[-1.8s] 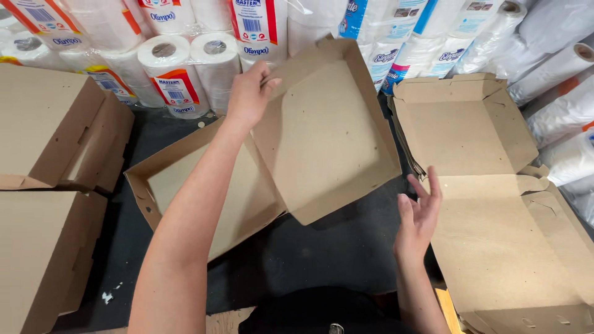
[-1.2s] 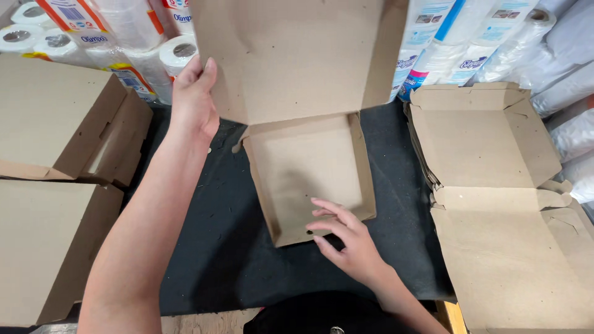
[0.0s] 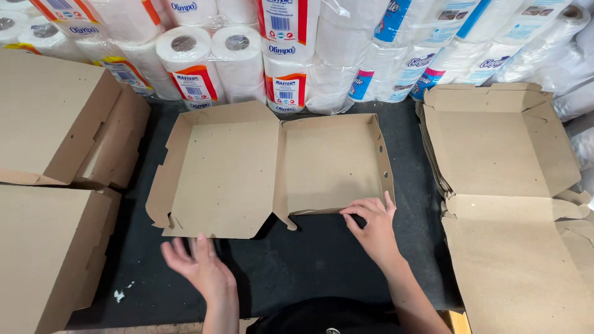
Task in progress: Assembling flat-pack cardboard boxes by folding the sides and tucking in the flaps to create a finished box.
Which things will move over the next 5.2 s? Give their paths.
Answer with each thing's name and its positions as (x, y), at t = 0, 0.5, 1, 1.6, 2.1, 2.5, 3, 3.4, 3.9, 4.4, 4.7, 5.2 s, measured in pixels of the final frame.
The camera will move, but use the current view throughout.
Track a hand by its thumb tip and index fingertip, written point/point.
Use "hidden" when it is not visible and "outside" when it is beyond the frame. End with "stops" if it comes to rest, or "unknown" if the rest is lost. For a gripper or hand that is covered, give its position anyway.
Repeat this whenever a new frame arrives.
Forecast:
brown cardboard pizza box: (277, 169) (277, 172) (280, 170) (282, 170) (322, 176) (318, 170) (323, 170) (322, 169) (323, 168) (319, 183) (307, 178) (330, 184)
left hand: (203, 236)/(174, 236) (274, 219)/(275, 214) (290, 208)/(285, 211) (299, 208)/(296, 206) (262, 244)/(274, 221) (251, 224)/(249, 219) (200, 223)/(200, 222) (223, 215)/(215, 217) (223, 213)/(218, 212) (195, 196)/(184, 190) (214, 134)/(182, 110) (262, 210)/(276, 174)
right hand: (344, 216)/(341, 216) (348, 211)/(357, 208) (348, 209)/(358, 207) (349, 212)/(360, 212) (387, 222)/(388, 207) (298, 238)/(288, 226) (315, 221)/(298, 201) (311, 229)/(292, 209) (311, 225)/(299, 213) (368, 238)/(355, 221) (425, 199)/(428, 182) (416, 229)/(397, 210)

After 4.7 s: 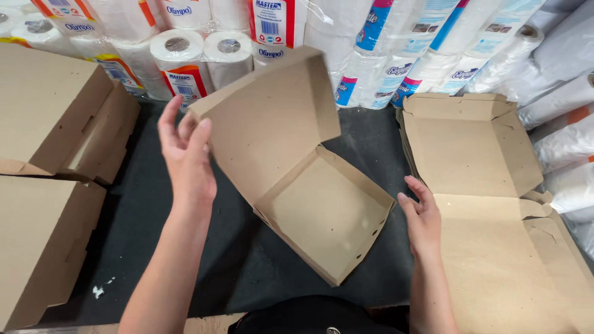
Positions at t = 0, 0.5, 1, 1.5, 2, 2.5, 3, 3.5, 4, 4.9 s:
brown cardboard pizza box: (292, 172) (311, 178) (300, 182) (292, 188) (154, 188) outside outside (20, 234) stops
brown cardboard pizza box: (484, 210) (484, 210) (484, 210) (484, 210) (484, 210) (484, 210) (484, 210) (484, 210) (484, 210) (500, 211)
left hand: (204, 126)/(174, 104) (249, 201)/(263, 165) (263, 236)/(248, 202) (251, 241)/(238, 213) (144, 317)/(99, 296) outside (13, 330)/outside outside/(144, 324) (403, 252)/(415, 243) (470, 291)/(473, 288)
right hand: (403, 195)/(407, 180) (395, 224)/(379, 207) (356, 223)/(355, 205) (348, 220)/(341, 212) (246, 182)/(239, 175) (38, 186)/(25, 181) (51, 173)/(47, 171) (306, 229)/(295, 229) outside outside

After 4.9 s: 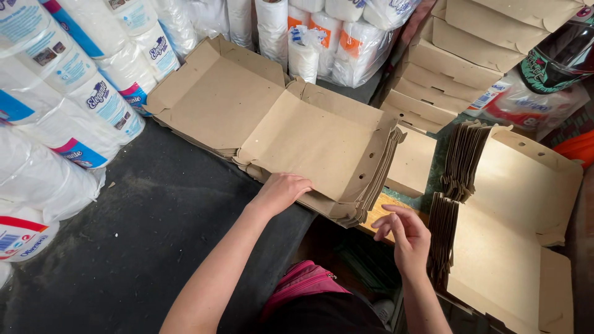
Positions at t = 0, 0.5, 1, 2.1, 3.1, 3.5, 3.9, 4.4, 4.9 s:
brown cardboard pizza box: (274, 130) (280, 139) (307, 148) (83, 261) (79, 248) (80, 250) (74, 250) (47, 262) (63, 257)
left hand: (310, 194)/(310, 191) (312, 205)/(312, 199) (194, 163)/(205, 156) outside (201, 330)/(193, 332) (189, 319)/(179, 315) (190, 320)/(177, 316) outside outside
right hand: (392, 217)/(384, 208) (383, 176)/(372, 167) (423, 216)/(424, 202) (223, 296)/(218, 305) (259, 251)/(231, 244) (228, 248)/(224, 248) (211, 262)/(213, 265) (189, 298)/(178, 289) outside/(158, 331)

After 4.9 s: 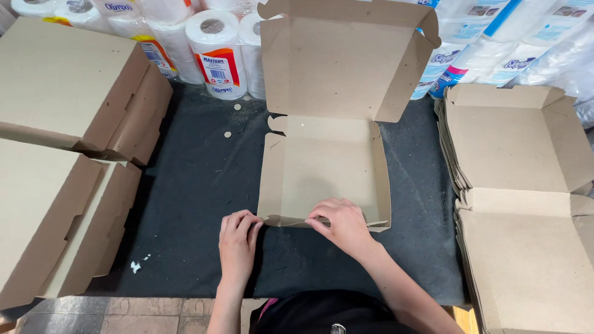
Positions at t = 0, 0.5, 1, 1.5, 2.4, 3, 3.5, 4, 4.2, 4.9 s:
brown cardboard pizza box: (329, 125) (331, 125) (330, 124) (329, 137) (392, 152) (390, 151) (388, 149) stops
left hand: (260, 223)/(259, 222) (285, 221)/(282, 221) (300, 228)/(300, 216) (251, 212)/(257, 204) (316, 207)/(321, 182) stops
right hand: (307, 222)/(310, 222) (308, 220)/(312, 223) (345, 182)/(349, 166) (392, 138)/(397, 127) (410, 198)/(420, 191) (389, 202)/(396, 208) (380, 193)/(378, 191) (380, 189)/(387, 179) (370, 188)/(384, 178) (361, 189)/(365, 203)

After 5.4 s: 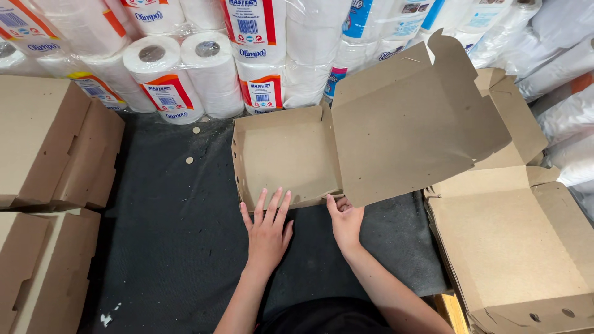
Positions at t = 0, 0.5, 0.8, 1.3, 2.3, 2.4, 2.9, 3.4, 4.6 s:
brown cardboard pizza box: (345, 147) (345, 148) (346, 149) (341, 145) (259, 182) (258, 179) (261, 180) (260, 180) (254, 182)
left hand: (289, 221)/(290, 193) (290, 217)/(290, 189) (289, 218)/(291, 189) (288, 214)/(286, 204) (292, 240)/(288, 209) (295, 227)/(294, 208) (291, 214)/(293, 214) (289, 215)/(292, 214) (286, 220)/(289, 218)
right hand: (330, 196)/(334, 204) (330, 194)/(333, 204) (334, 193)/(336, 199) (333, 196)/(337, 199) (388, 222)/(390, 193) (390, 215)/(389, 195) (384, 212)/(381, 208) (390, 206)/(387, 204) (366, 215)/(362, 216)

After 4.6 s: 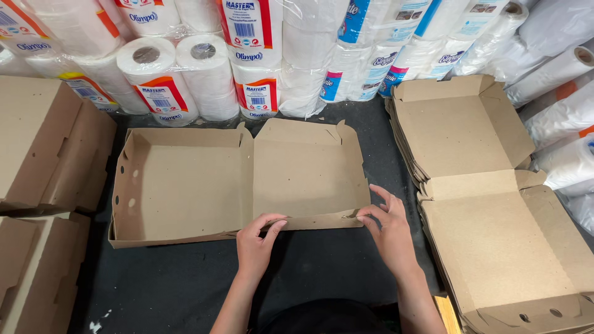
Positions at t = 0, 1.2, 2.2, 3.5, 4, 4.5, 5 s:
brown cardboard pizza box: (251, 184) (244, 183) (252, 181) (254, 101) (219, 139) (249, 172) (247, 170)
left hand: (283, 221)/(286, 220) (275, 225)/(278, 224) (288, 186)/(290, 172) (99, 87)/(99, 116) (138, 215)/(142, 207) (181, 245)/(169, 247) (247, 227)/(249, 213)
right hand: (362, 216)/(358, 218) (353, 225)/(354, 230) (363, 213)/(369, 190) (318, 255)/(306, 243) (316, 235)/(310, 211) (325, 215)/(323, 213) (325, 206)/(324, 207)

